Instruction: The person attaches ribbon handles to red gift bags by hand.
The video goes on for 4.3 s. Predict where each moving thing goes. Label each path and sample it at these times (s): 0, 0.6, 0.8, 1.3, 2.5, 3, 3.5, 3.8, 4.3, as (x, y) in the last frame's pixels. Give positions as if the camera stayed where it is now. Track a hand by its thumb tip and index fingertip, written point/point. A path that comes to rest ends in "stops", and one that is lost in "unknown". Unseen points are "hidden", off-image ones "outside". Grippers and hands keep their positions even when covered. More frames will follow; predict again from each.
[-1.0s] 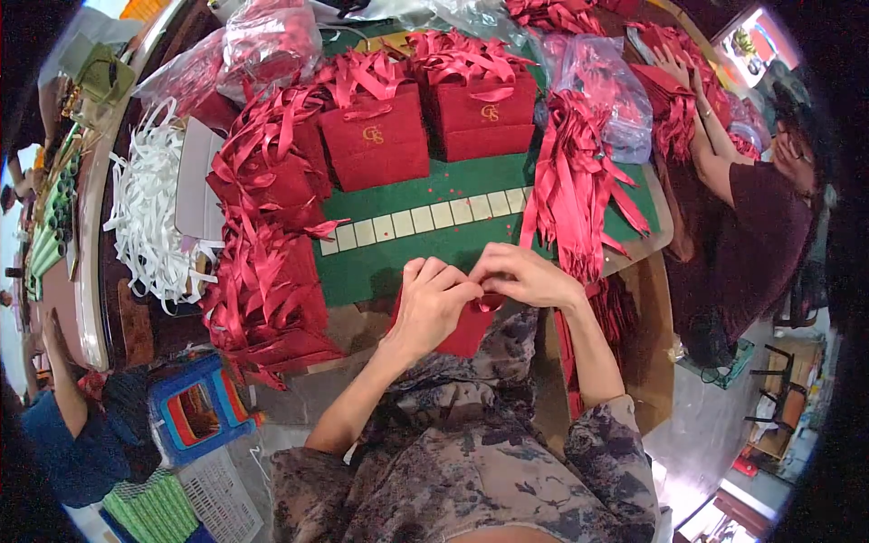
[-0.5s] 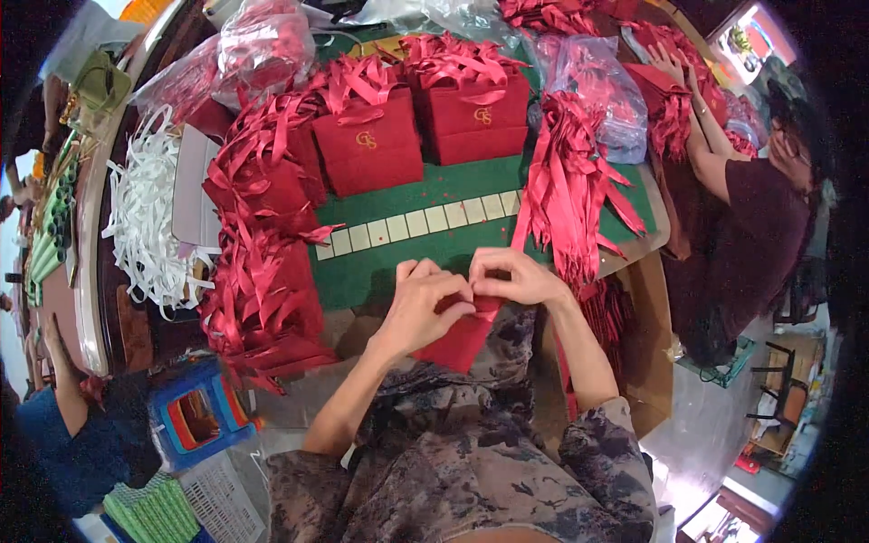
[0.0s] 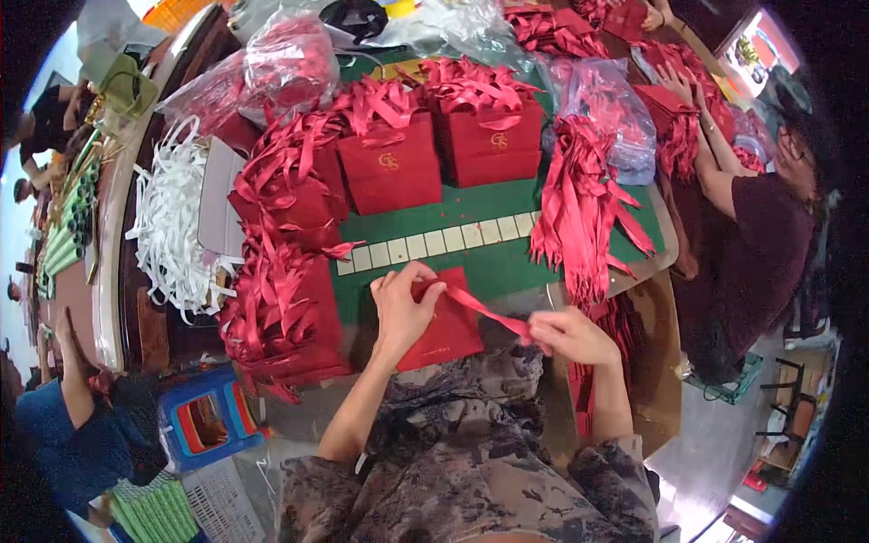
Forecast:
red gift bag with gold logo: (436, 323) (429, 311) (429, 311) (429, 311) (436, 317) (447, 319) (449, 307) (449, 309) (445, 318)
red satin ribbon: (486, 312) (532, 327) (522, 309) (520, 304) (458, 283) (467, 281) (464, 273) (465, 275) (445, 300)
left hand: (443, 286)/(431, 279) (532, 338)/(540, 302) (505, 313)/(508, 299) (513, 323)/(515, 308) (406, 297)/(407, 291) (415, 301)/(417, 301) (416, 301)/(417, 296) (421, 298)/(421, 292) (413, 301)/(416, 294)
right hand: (528, 334)/(532, 342) (536, 332)/(538, 321) (542, 333)/(550, 321) (540, 300)/(524, 296) (440, 306)/(443, 298) (443, 312)/(446, 306) (441, 309)/(447, 305) (438, 306)/(444, 298) (455, 304)/(458, 296)

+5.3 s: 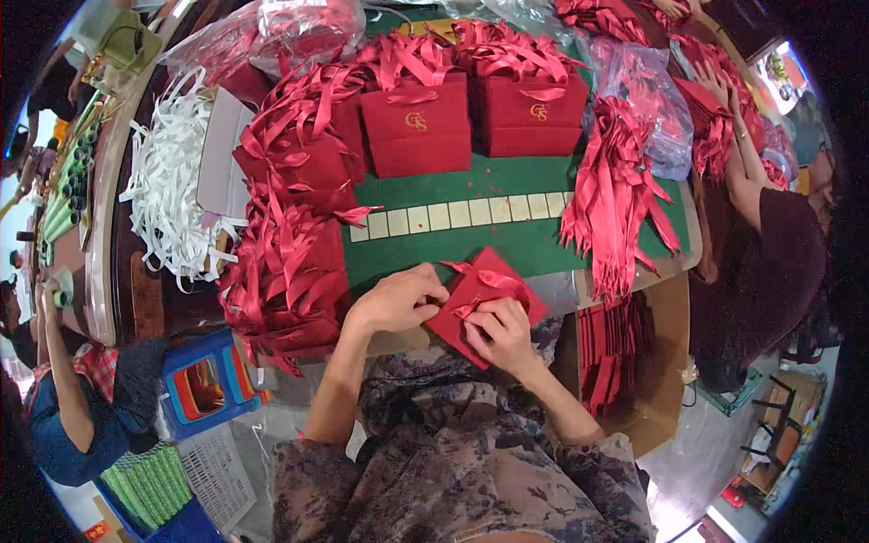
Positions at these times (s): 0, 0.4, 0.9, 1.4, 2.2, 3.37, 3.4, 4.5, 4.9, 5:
red gift bag with gold logo: (485, 304) (498, 302) (482, 304) (485, 318) (475, 323) (483, 297) (487, 299) (428, 282) (448, 289) (450, 290)
red satin ribbon: (489, 286) (500, 281) (479, 280) (478, 305) (465, 332) (474, 267) (476, 268) (483, 208) (500, 237) (504, 237)
left hand: (434, 310)/(443, 302) (453, 297)/(456, 289) (439, 282)/(440, 280) (439, 258)/(437, 260) (464, 271)/(450, 260) (453, 303)/(438, 264) (458, 312)/(446, 271) (420, 326)/(421, 305) (459, 362)/(471, 319) (449, 360)/(468, 310)
right hand: (468, 325)/(472, 319) (486, 318)/(489, 313) (484, 290)/(484, 283) (472, 255)/(478, 247) (478, 274)/(474, 264) (505, 244)/(505, 245) (506, 242)/(505, 242) (462, 285)/(463, 256) (557, 250)/(557, 238) (560, 246)/(562, 237)

